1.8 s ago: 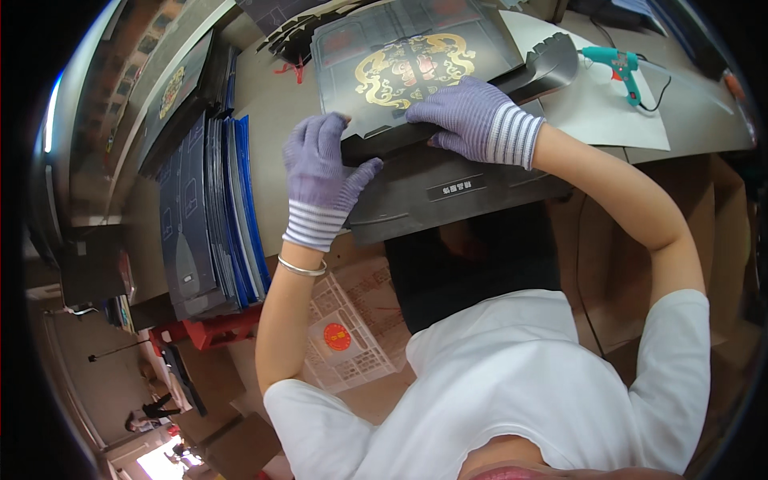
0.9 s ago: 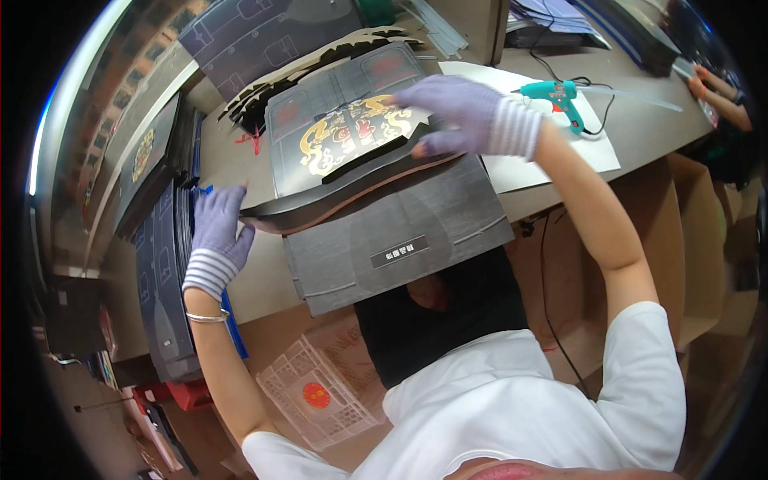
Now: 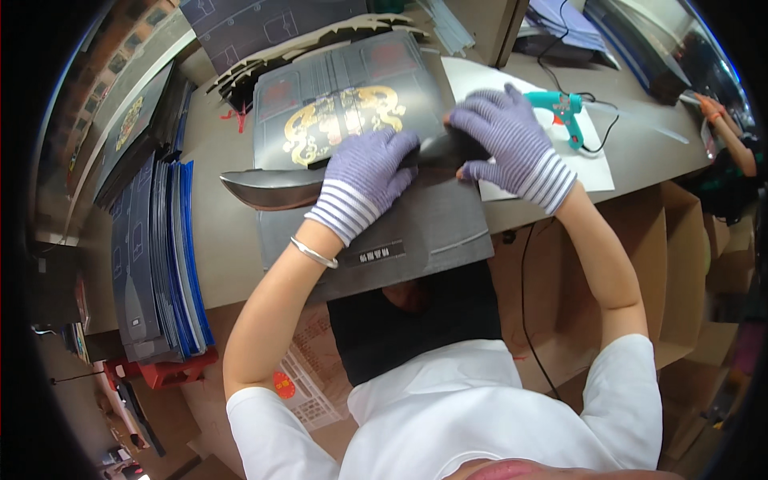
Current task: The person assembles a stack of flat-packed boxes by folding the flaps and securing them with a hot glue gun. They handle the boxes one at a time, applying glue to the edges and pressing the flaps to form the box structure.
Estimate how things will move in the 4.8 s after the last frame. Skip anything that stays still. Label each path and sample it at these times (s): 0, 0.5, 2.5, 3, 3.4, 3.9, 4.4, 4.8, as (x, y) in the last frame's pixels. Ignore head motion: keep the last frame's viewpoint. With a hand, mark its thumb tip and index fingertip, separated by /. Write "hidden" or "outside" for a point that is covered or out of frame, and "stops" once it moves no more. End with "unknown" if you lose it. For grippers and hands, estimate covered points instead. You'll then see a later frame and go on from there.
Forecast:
teal hot glue gun: (562, 108) (562, 108) (562, 108) (562, 108) (562, 108) (562, 108) (556, 106) (537, 77)
curved black cardboard strip: (402, 162) (356, 162) hidden hidden hidden hidden hidden hidden
curved black cardboard strip: hidden hidden hidden hidden hidden hidden outside (251, 19)
left hand: (410, 170)/(408, 143) (452, 167)/(444, 141) (322, 68)/(318, 41) (268, 95)/(271, 75) (246, 55)/(245, 46) (259, 53)/(256, 55) (257, 22)/(253, 22) (209, 55)/(206, 50)
right hand: (460, 161)/(452, 115) (476, 163)/(468, 116) (475, 286)/(481, 281) (482, 337)/(481, 330) (392, 306)/(395, 307) (446, 319)/(446, 318) (555, 130)/(563, 115) (519, 83)/(541, 95)

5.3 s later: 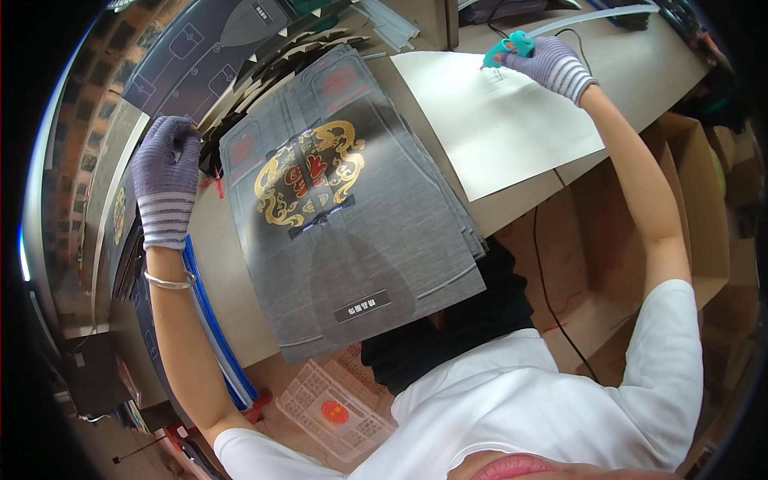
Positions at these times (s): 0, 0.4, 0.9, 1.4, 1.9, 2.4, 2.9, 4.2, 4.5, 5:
teal hot glue gun: (510, 48) (563, 31) (522, 194) (403, 269) (419, 269) (435, 248) (446, 237) (452, 237) (479, 215) (515, 86)
curved black cardboard strip: (222, 102) (238, 99) (379, 207) (369, 220) (370, 220) (370, 219) (369, 220) (372, 221) (375, 220) (264, 196)
left hand: (191, 132)/(188, 123) (223, 114)/(222, 115) (366, 242)/(347, 218) (334, 268)/(329, 254) unknown
right hand: (494, 59)/(521, 61) (558, 39)/(556, 36) (497, 229)/(511, 179) (395, 290)/(424, 262) (413, 293)/(422, 249) (423, 268)/(449, 236) (432, 258)/(459, 225) (440, 257)/(477, 234) (468, 234)/(493, 205) (512, 93)/(513, 88)

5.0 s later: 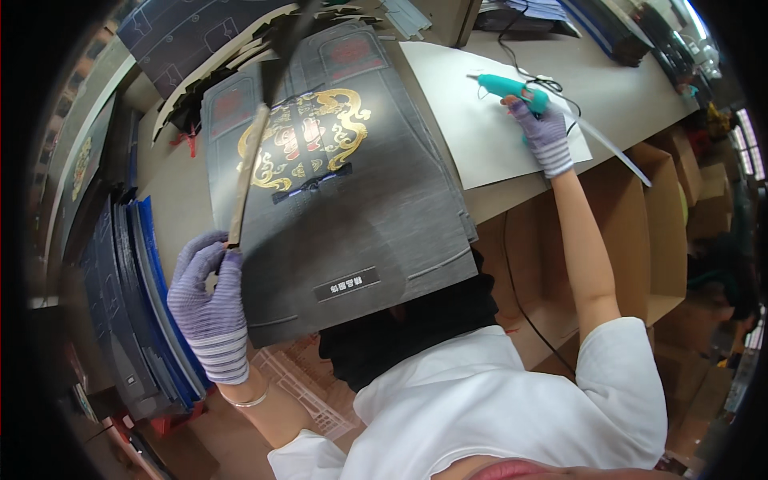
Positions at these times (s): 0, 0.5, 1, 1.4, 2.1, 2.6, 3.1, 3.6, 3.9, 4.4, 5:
curved black cardboard strip: (253, 150) (200, 204) (258, 168) (300, 152) (341, 205) (388, 291) (373, 282) (375, 280) (376, 280) (358, 290) (348, 290)
left hand: (232, 257)/(228, 244) (195, 305)/(187, 289) (234, 238)/(231, 231) (263, 239)/(259, 231) (293, 264)/(268, 220) (341, 332)/(336, 318) (327, 315)/(325, 305) (326, 316)/(334, 302) (333, 321)/(337, 294) (334, 320)/(334, 294) (327, 307)/(327, 299)
right hand: (511, 99)/(511, 95) (441, 291)/(416, 267) (336, 393)/(282, 356) (535, 185)/(536, 141) (412, 164)/(397, 140) (464, 245)/(442, 247) (444, 250)/(418, 245) (432, 260)/(415, 245) (435, 261)/(419, 248) (373, 295)/(352, 288) (387, 283)/(365, 278)

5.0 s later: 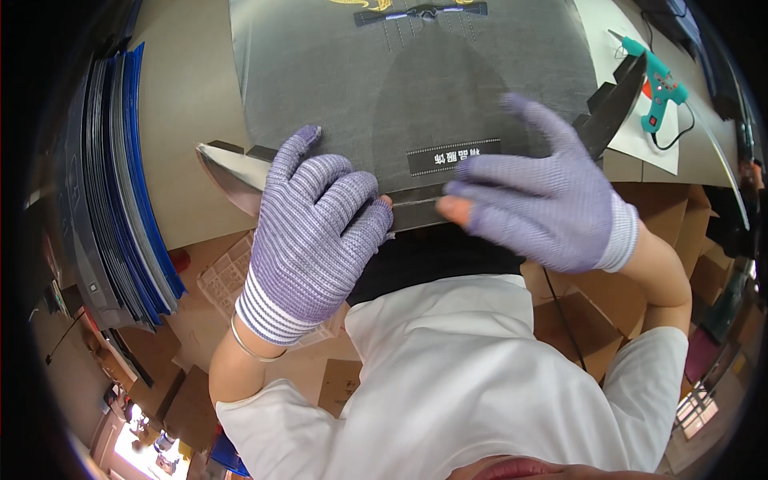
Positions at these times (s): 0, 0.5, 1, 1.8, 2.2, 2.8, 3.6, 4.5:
teal hot glue gun: (660, 82) (660, 82) (660, 82) (660, 82) (660, 82) (660, 82) (462, 188) (492, 140)
curved black cardboard strip: (420, 209) (453, 208) (454, 202) (443, 194) (424, 206) (445, 225) (423, 251) (437, 247)
left hand: (375, 222)/(382, 212) (372, 222)/(385, 220) (308, 215)/(327, 199) (365, 119)/(358, 68) (402, 66)/(379, 59) (318, 134)/(296, 96) (297, 139)/(270, 94) (308, 147)/(277, 97)
right hand: (481, 219)/(456, 204) (537, 210)/(529, 205) (584, 163)/(567, 145) (508, 104)/(513, 54) (444, 65)/(444, 59) (660, 114)/(668, 107) (454, 248)/(492, 172) (462, 199)/(488, 147)

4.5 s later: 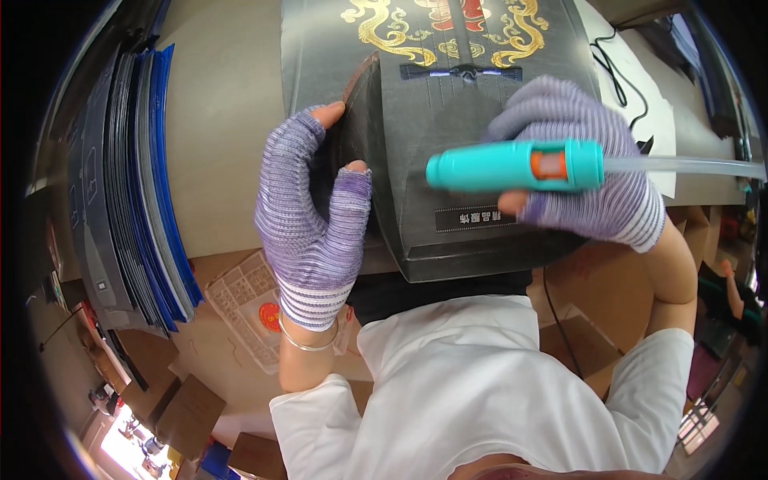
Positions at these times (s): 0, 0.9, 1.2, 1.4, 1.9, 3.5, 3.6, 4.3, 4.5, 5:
teal hot glue gun: (516, 166) (524, 151) (547, 119) (511, 178) (513, 167) (560, 88) (554, 86) (537, 91) (563, 113) (571, 126)
left hand: (357, 162)/(332, 111) (363, 164)/(340, 112) (365, 166)/(338, 113) (367, 166)/(343, 111) (350, 161)/(336, 111) (406, 172)/(415, 113) (408, 168)/(421, 114) (402, 162)/(425, 115) stops
right hand: (495, 218)/(518, 172) (508, 191)/(526, 139) (526, 151)/(567, 128) (502, 201)/(531, 160) (502, 194)/(543, 158) (558, 120)/(559, 93) (554, 117)/(555, 87) (532, 121)/(554, 95) (556, 142)/(579, 115) (567, 155)/(591, 122)

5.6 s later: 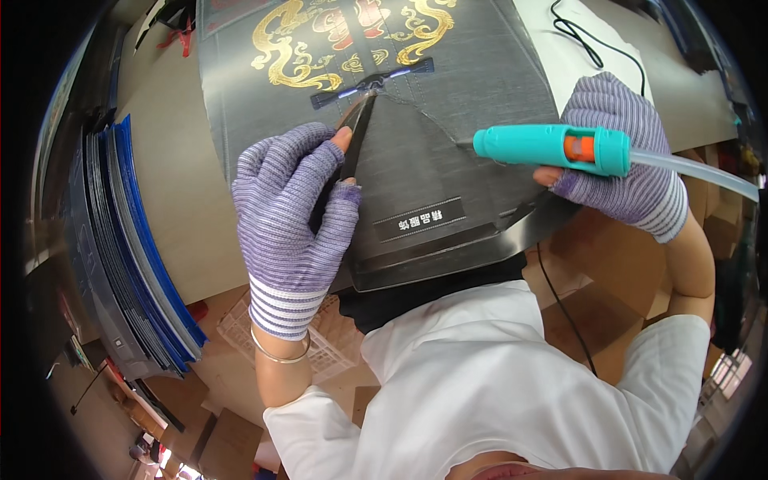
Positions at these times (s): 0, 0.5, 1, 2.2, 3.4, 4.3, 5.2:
teal hot glue gun: (552, 148) (573, 182) (578, 196) (570, 205) (567, 169) (641, 37) (623, 55)
curved black cardboard strip: (430, 263) (429, 263) (429, 265) (428, 264) (427, 265) (425, 250) (430, 233)
left hand: (341, 188)/(341, 140) (340, 183)/(340, 139) (337, 183)/(338, 137) (338, 181)/(340, 139) (337, 182)/(339, 140) (323, 165)/(332, 122) (327, 152)/(330, 110)
right hand: (536, 183)/(568, 147) (561, 213)/(582, 167) (566, 225)/(579, 167) (567, 237)/(572, 185) (571, 210)/(566, 145) (633, 53)/(627, 36) (571, 177)/(554, 167)

